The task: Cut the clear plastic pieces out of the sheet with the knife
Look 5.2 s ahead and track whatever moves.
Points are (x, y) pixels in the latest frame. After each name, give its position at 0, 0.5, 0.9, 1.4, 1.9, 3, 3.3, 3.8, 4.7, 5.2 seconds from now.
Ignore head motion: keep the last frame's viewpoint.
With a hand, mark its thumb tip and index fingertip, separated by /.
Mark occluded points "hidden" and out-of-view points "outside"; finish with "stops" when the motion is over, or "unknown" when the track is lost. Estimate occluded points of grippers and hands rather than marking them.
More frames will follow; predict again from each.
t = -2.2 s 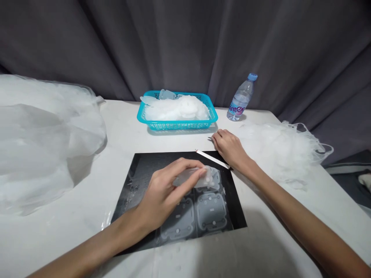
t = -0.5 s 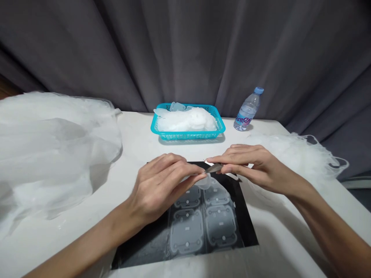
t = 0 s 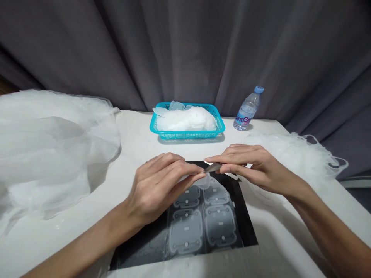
pink thread snips: (216, 167) (216, 166) (216, 166) (215, 167) (214, 167) (222, 149) (223, 150) (227, 150) stops
clear plastic piece: (199, 181) (200, 180) (199, 181) (199, 181) (198, 181) (193, 175) (193, 171) (196, 184) (196, 181) (195, 180)
left hand: (197, 173)/(201, 175) (199, 173)/(199, 173) (198, 173)/(198, 173) (199, 172)/(199, 173) (201, 173)/(199, 172) (196, 167)/(194, 166) (195, 159)/(194, 159) (203, 174)/(200, 178) (210, 175)/(192, 170) (210, 178)/(195, 170)
right hand: (223, 172)/(206, 162) (223, 171)/(207, 162) (222, 171)/(206, 160) (221, 172)/(205, 163) (220, 172)/(205, 163) (221, 151)/(219, 150) (213, 149)/(207, 158) (201, 167)/(205, 172) (212, 175)/(209, 176) (211, 174)/(208, 178)

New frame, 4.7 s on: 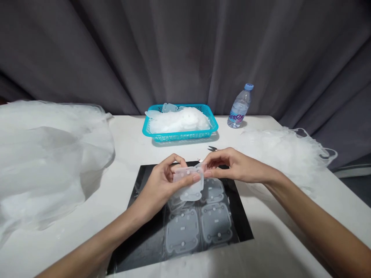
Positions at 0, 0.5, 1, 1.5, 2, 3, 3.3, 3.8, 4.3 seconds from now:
clear plastic piece: (188, 182) (188, 182) (188, 184) (192, 185) (183, 176) (186, 177) (186, 178) (191, 178) (186, 165)
left hand: (202, 176)/(184, 172) (202, 179)/(187, 172) (201, 180)/(191, 176) (197, 185)/(199, 187) (188, 178)/(192, 171) (185, 183)/(191, 183) (182, 186)/(199, 181) (188, 178)/(186, 180) (186, 164)/(168, 163)
right hand: (203, 175)/(201, 176) (202, 175)/(200, 179) (198, 175)/(205, 182) (198, 173)/(202, 176) (206, 164)/(201, 162) (205, 178)/(204, 178) (205, 178)/(203, 177) (205, 178)/(203, 177) (200, 172)/(201, 169)

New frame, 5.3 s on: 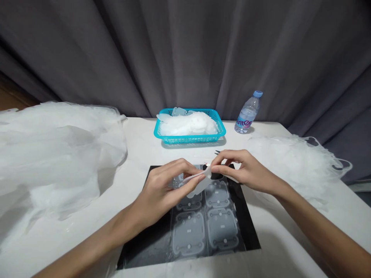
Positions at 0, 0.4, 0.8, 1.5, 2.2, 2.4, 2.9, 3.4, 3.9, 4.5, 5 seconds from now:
white craft knife: (210, 166) (222, 172) (222, 172) (256, 172) (248, 201) (248, 200) (254, 205) (248, 212) (254, 171) (275, 193) (235, 195)
clear plastic piece: (196, 180) (192, 177) (174, 109) hidden hidden hidden hidden hidden hidden hidden hidden
clear plastic piece: (217, 194) (217, 194) (217, 194) (216, 187) (215, 183) (215, 183) (215, 183) (215, 183) (222, 159) (205, 182) (207, 183)
left hand: (201, 178)/(199, 181) (199, 174)/(195, 177) (179, 109)/(175, 111) (213, 201)/(208, 171) (218, 217)/(219, 185) (220, 217)/(221, 186) (219, 217)/(220, 185) (220, 216)/(219, 184) (218, 215)/(208, 161) (216, 179)/(208, 182) (216, 178)/(213, 179)
right hand: (212, 169)/(213, 172) (222, 175)/(226, 169) (223, 177)/(229, 175) (253, 177)/(261, 182) (226, 200)/(224, 201) (226, 200)/(224, 202) (231, 201)/(228, 204) (227, 203)/(220, 202) (234, 163)/(225, 160) (240, 176)/(225, 183) (220, 182)/(221, 187)

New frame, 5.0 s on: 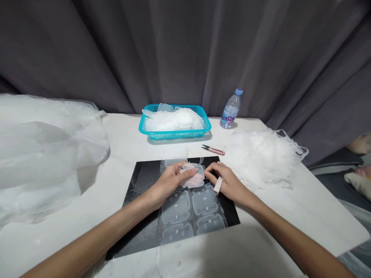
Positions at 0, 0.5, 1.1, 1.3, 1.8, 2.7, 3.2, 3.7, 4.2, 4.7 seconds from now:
white craft knife: (219, 184) (206, 167) (206, 157) (212, 155) (191, 195) (212, 192) (210, 192) (209, 196) (210, 197) (207, 199)
clear plastic sheet of moulded pieces: (191, 206) (192, 207) (193, 199) (192, 197) (189, 201) (191, 210) stops
clear plastic piece: (192, 175) (195, 182) (190, 177) (179, 162) hidden hidden hidden hidden hidden hidden
clear plastic piece: hidden hidden hidden hidden (186, 167) (179, 180) stops
left hand: (201, 169)/(198, 171) (200, 173)/(197, 178) (191, 175)/(191, 183) (176, 153)/(179, 161) (162, 129)/(160, 129) (184, 214)/(183, 209) (185, 203)/(185, 183) (186, 204)/(185, 182) (185, 203)/(184, 181) (184, 193)/(170, 187)
right hand: (205, 173)/(206, 178) (194, 168)/(197, 172) (207, 155)/(205, 154) (203, 153)/(205, 155) (187, 194)/(191, 186) (187, 194)/(188, 194) (187, 194)/(188, 194) (189, 194)/(188, 197) (190, 194)/(187, 198) (187, 192)/(181, 188)

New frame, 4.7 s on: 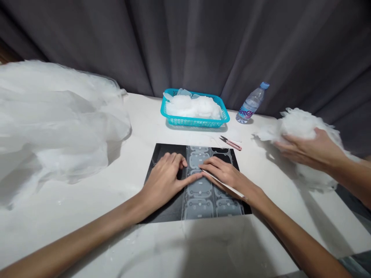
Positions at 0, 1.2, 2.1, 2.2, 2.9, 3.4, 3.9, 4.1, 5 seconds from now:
white craft knife: (224, 184) (257, 166) (235, 174) (241, 162) (192, 152) (209, 163) (205, 164) (203, 161) (216, 139)
clear plastic piece: (199, 161) (197, 159) (197, 169) (196, 169) (197, 168) (191, 174) (189, 177) (190, 175) (192, 171)
left hand: (201, 175)/(186, 169) (202, 156)/(204, 157) (206, 172)/(204, 168) (201, 175)/(199, 170) (193, 185)/(200, 187) (191, 166)/(191, 168) (195, 170)/(193, 169) (192, 168)/(190, 168) (190, 163)/(182, 165)
right hand: (205, 175)/(198, 171) (234, 147)/(223, 162) (218, 164)/(218, 163) (220, 156)/(220, 156) (202, 154)/(200, 156) (202, 166)/(201, 167) (199, 169)/(194, 168) (198, 166)/(192, 167) (210, 145)/(205, 142)

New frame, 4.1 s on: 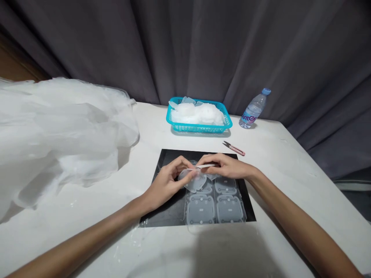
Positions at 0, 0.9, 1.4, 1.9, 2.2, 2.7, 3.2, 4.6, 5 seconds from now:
white craft knife: (206, 166) (219, 145) (212, 176) (214, 177) (214, 169) (216, 152) (210, 160) (257, 187) (253, 186)
clear plastic sheet of moulded pieces: (214, 195) (215, 193) (215, 194) (215, 194) (215, 194) (215, 194) (215, 194) (209, 186) (211, 187)
clear plastic piece: (194, 179) (195, 176) (197, 172) (197, 172) (196, 172) (196, 168) (188, 168) hidden hidden
left hand: (196, 173)/(193, 173) (193, 168)/(186, 170) (191, 171)/(185, 173) (189, 172)/(184, 173) (189, 167)/(185, 168) (193, 166)/(192, 163) (189, 165)/(187, 160) (215, 193)/(215, 177) (224, 193)/(222, 178)
right hand: (201, 171)/(195, 172) (213, 151)/(208, 148) (205, 170)/(208, 173) (208, 168)/(203, 169) (207, 163)/(205, 165) (203, 159)/(205, 161) (203, 164)/(199, 159) (233, 182)/(231, 184) (230, 185)/(229, 188)

